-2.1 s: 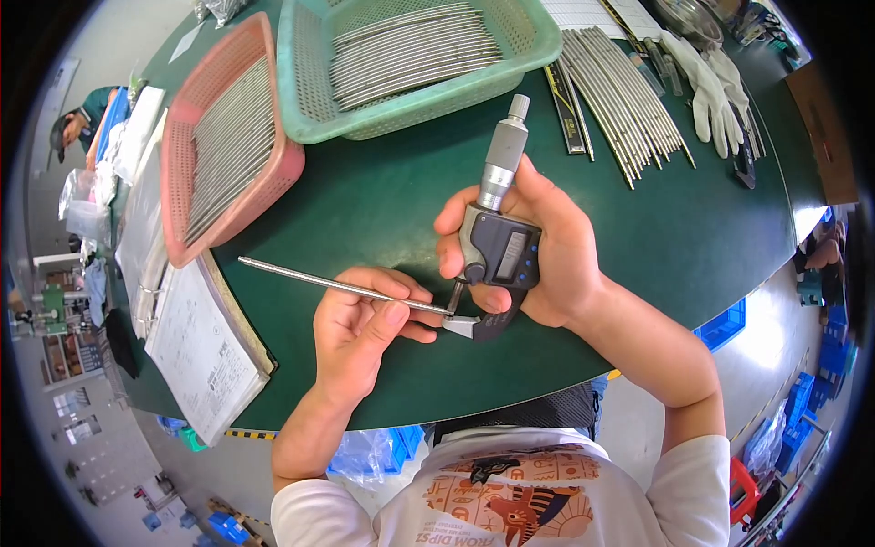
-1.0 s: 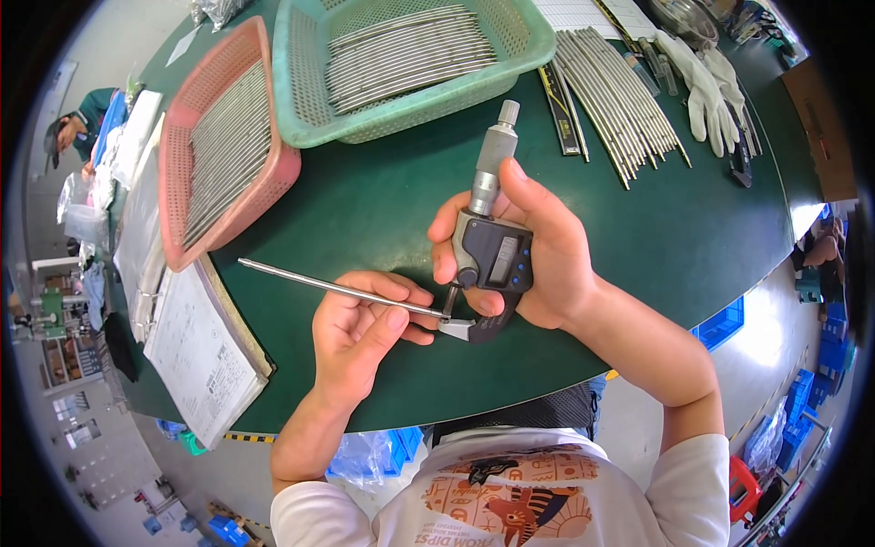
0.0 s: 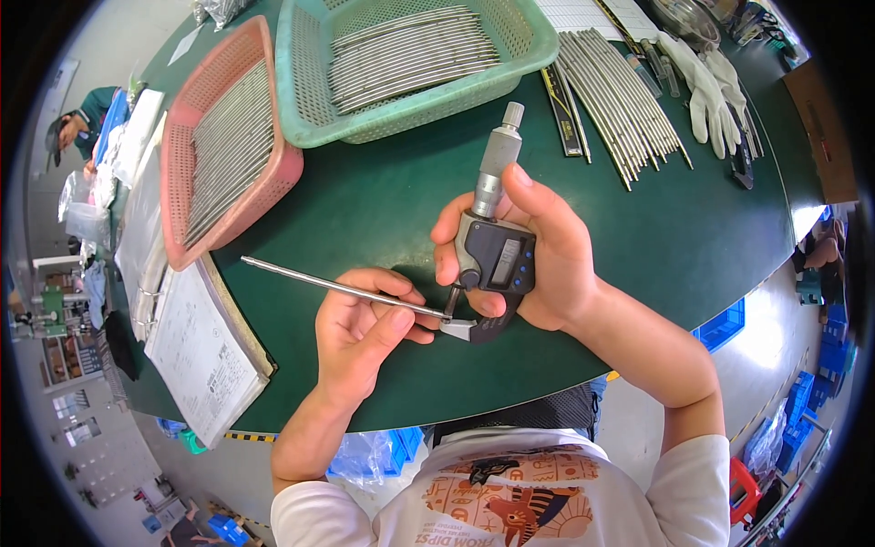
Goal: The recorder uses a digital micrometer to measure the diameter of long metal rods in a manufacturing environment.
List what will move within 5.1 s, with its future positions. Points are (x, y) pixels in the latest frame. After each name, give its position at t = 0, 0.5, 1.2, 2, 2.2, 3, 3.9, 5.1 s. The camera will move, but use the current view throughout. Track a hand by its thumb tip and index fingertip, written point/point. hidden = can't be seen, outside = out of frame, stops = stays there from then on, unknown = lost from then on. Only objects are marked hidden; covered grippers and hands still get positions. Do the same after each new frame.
digital micrometer: (492, 239) (478, 241) (494, 119) (411, 166) (444, 179) hidden (423, 252) (417, 259)
long metal rod: (346, 289) (290, 273) (659, 114) hidden hidden hidden hidden hidden
left hand: (402, 312)/(399, 285) (350, 279)/(348, 264) (551, 69)/(544, 88) (622, 146)/(596, 88) (639, 161)/(617, 92) (612, 123)/(598, 56) (640, 163)/(635, 65) (702, 55)/(704, 59)
right hand: (515, 159)/(447, 239) (504, 159)/(429, 232) (514, 168)/(462, 182) (434, 164)/(377, 211) (448, 175)/(415, 217) (647, 187)/(622, 180) (418, 175)/(387, 216) (435, 154)/(379, 226)

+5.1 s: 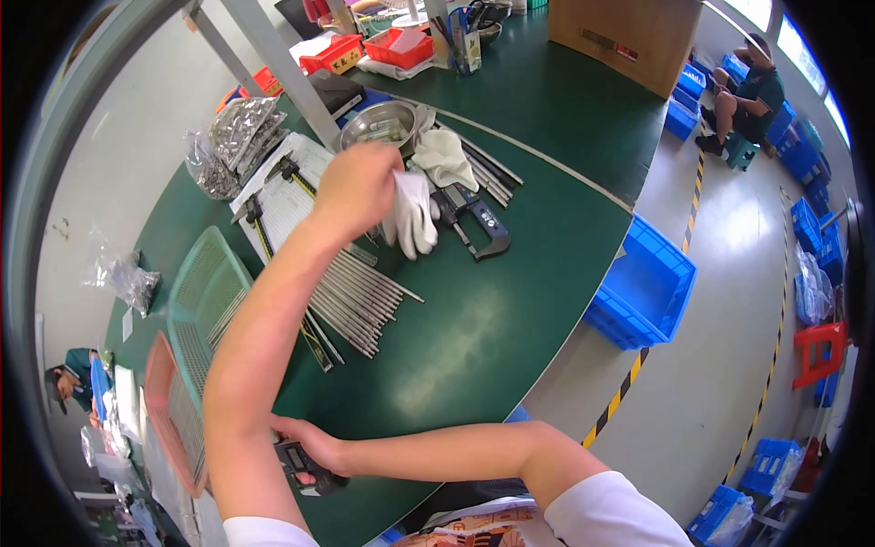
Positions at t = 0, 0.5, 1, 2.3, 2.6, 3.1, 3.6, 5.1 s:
digital micrometer: (295, 462) (294, 442) (304, 416) (299, 445) (301, 437) (306, 429) (306, 431) (311, 433)
white glove: (409, 208) (217, 328) (292, 429) (324, 464) (315, 463) (310, 463) (315, 474) (329, 496)
left hand: (383, 175)/(391, 172) (216, 341)/(206, 343) (302, 451)/(303, 442) (315, 469)/(317, 467) (315, 470)/(301, 469) (312, 476)/(303, 476) (311, 484)/(305, 481) (319, 487)/(309, 479)
right hand: (269, 409)/(271, 453) (278, 404)/(272, 446) (296, 362)/(284, 409) (294, 385)/(282, 447) (295, 372)/(277, 437) (298, 370)/(280, 428) (297, 375)/(281, 431) (305, 382)/(285, 428)

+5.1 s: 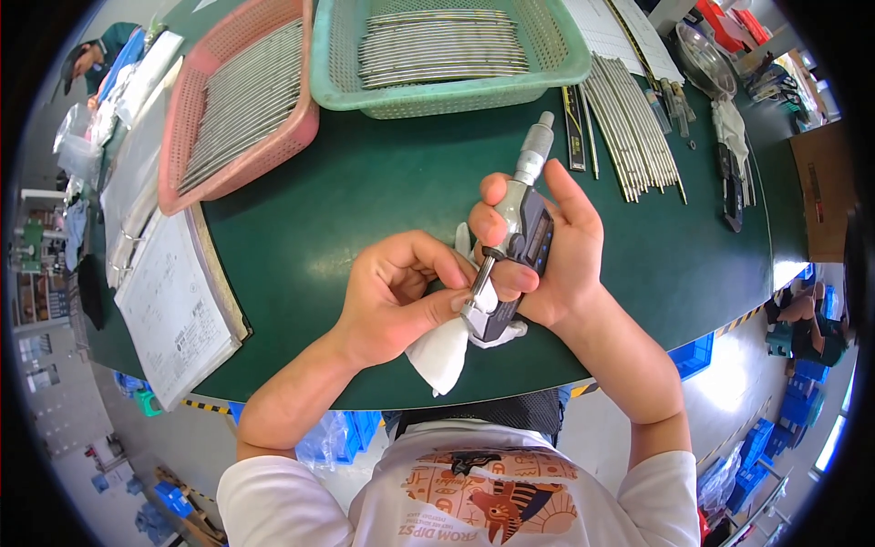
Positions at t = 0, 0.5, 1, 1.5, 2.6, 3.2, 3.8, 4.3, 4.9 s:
white glove: (451, 325) (449, 326) (445, 315) (447, 300) (459, 293) (452, 255) (450, 269) (446, 268) (446, 239)
left hand: (465, 307)/(455, 285) (464, 293)/(449, 274) (453, 285)/(434, 269) (441, 283)/(434, 254) (455, 294)/(452, 283) (447, 275)/(444, 269) (450, 286)/(451, 278) (435, 279)/(422, 291) (434, 248)/(435, 240)
right hand: (564, 161)/(500, 190) (559, 159)/(506, 179) (563, 158)/(506, 181) (570, 154)/(502, 183) (558, 156)/(504, 177) (560, 154)/(493, 183) (558, 156)/(494, 182) (551, 158)/(476, 198) (556, 156)/(511, 174)

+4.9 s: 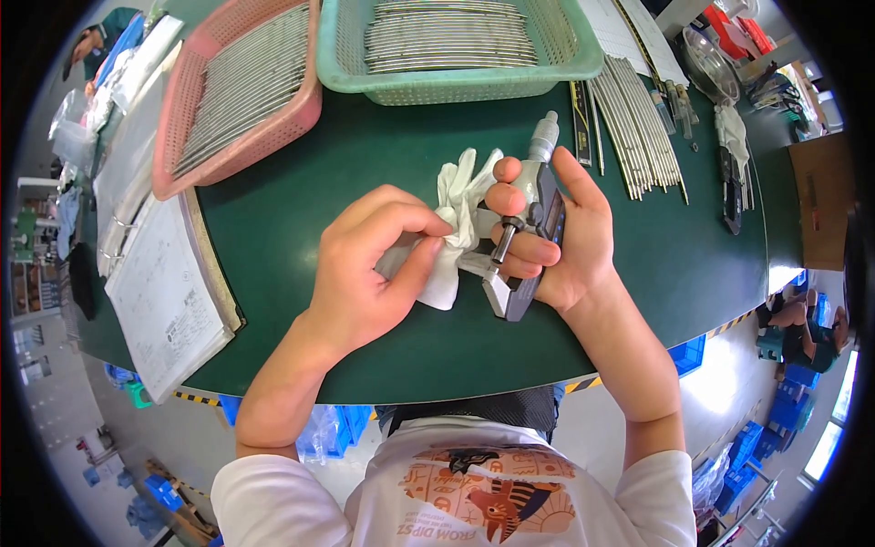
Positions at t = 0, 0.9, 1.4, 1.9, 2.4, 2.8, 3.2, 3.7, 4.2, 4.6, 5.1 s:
white glove: (450, 230) (465, 225) (464, 228) (444, 247) (447, 239) (456, 230) (459, 234) (452, 245) (459, 227) (458, 235) (448, 252)
left hand: (437, 238)/(440, 230) (445, 253)/(448, 250) (450, 265)/(460, 260) (454, 273)/(453, 261) (459, 261)/(456, 252) (464, 262)/(457, 253) (468, 262)/(456, 256) (460, 278)/(469, 261) (451, 268)/(457, 260) (455, 272)/(449, 270) (455, 277)/(455, 260)
right hand: (563, 151)/(519, 166) (570, 147)/(518, 165) (566, 146)/(508, 169) (557, 149)/(496, 178) (563, 152)/(502, 173) (566, 152)/(519, 163) (573, 148)/(529, 168) (579, 146)/(521, 168) (574, 146)/(511, 171) (561, 146)/(497, 181) (576, 142)/(504, 184)

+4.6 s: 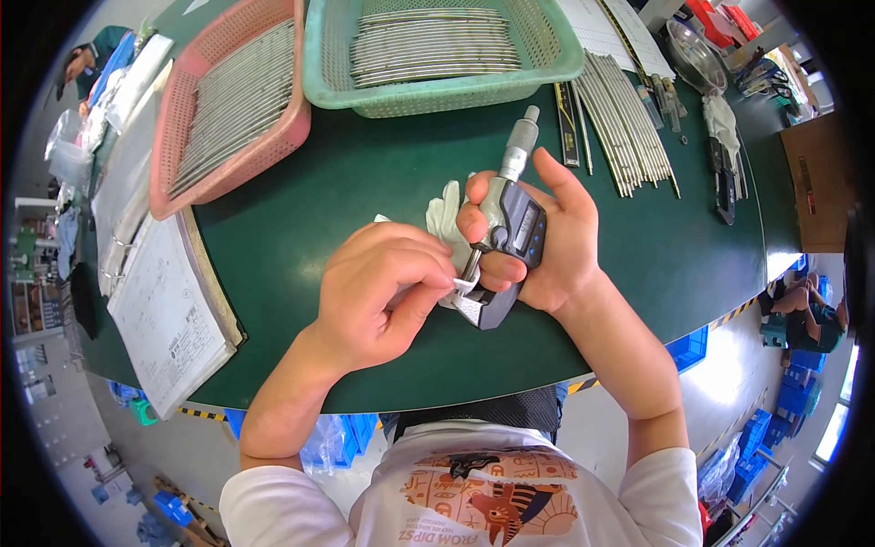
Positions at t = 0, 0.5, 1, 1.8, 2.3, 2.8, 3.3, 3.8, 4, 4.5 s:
digital micrometer: (510, 217) (517, 219) (520, 220) (519, 219) (505, 224) (495, 231) (495, 230) (501, 226) (499, 226) (509, 221)
white glove: (448, 243) (440, 260) (445, 264) (441, 266) (444, 246) (436, 248) (437, 245) (441, 253) (436, 276) (437, 277)
left hand: (448, 280)/(441, 279) (448, 285)/(447, 268) (451, 288)/(452, 274) (452, 287)/(451, 270) (445, 281)/(448, 281) (437, 295)/(434, 292) (438, 298)/(436, 290) (432, 287)/(433, 276) (422, 277)/(431, 264) (430, 291)/(430, 279)
right hand: (548, 149)/(484, 188) (562, 144)/(492, 191) (562, 149)/(493, 193) (551, 151)/(501, 182) (537, 157)/(481, 194) (526, 155)/(462, 208) (526, 150)/(464, 211) (526, 150)/(468, 206) (525, 151)/(467, 208) (528, 157)/(488, 196)

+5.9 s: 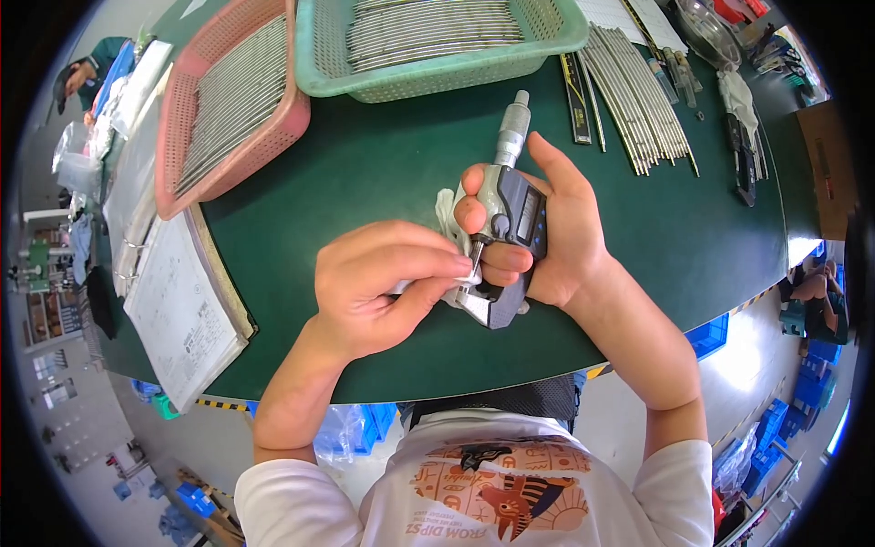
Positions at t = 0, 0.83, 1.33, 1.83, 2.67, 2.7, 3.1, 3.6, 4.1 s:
digital micrometer: (510, 209) (511, 209) (513, 209) (503, 215) (518, 208) (524, 208) (538, 234) (536, 202) (499, 169)
white glove: (451, 253) (452, 259) (447, 259) (443, 255) (440, 262) (444, 261) (442, 251) (411, 270) (400, 240)
left hand: (454, 273)/(459, 266) (449, 276)/(453, 269) (456, 275)/(457, 265) (444, 278)/(448, 276) (441, 266)/(437, 259) (438, 265)/(434, 259) (430, 271)/(429, 261) (406, 257)/(407, 242) (404, 234)/(393, 229)
right hand: (537, 136)/(477, 177) (534, 139)/(476, 182) (535, 142)/(478, 180) (528, 146)/(468, 194) (545, 136)/(485, 182) (550, 133)/(486, 183) (640, 156)/(490, 217) (597, 141)/(482, 183) (536, 114)/(461, 168)

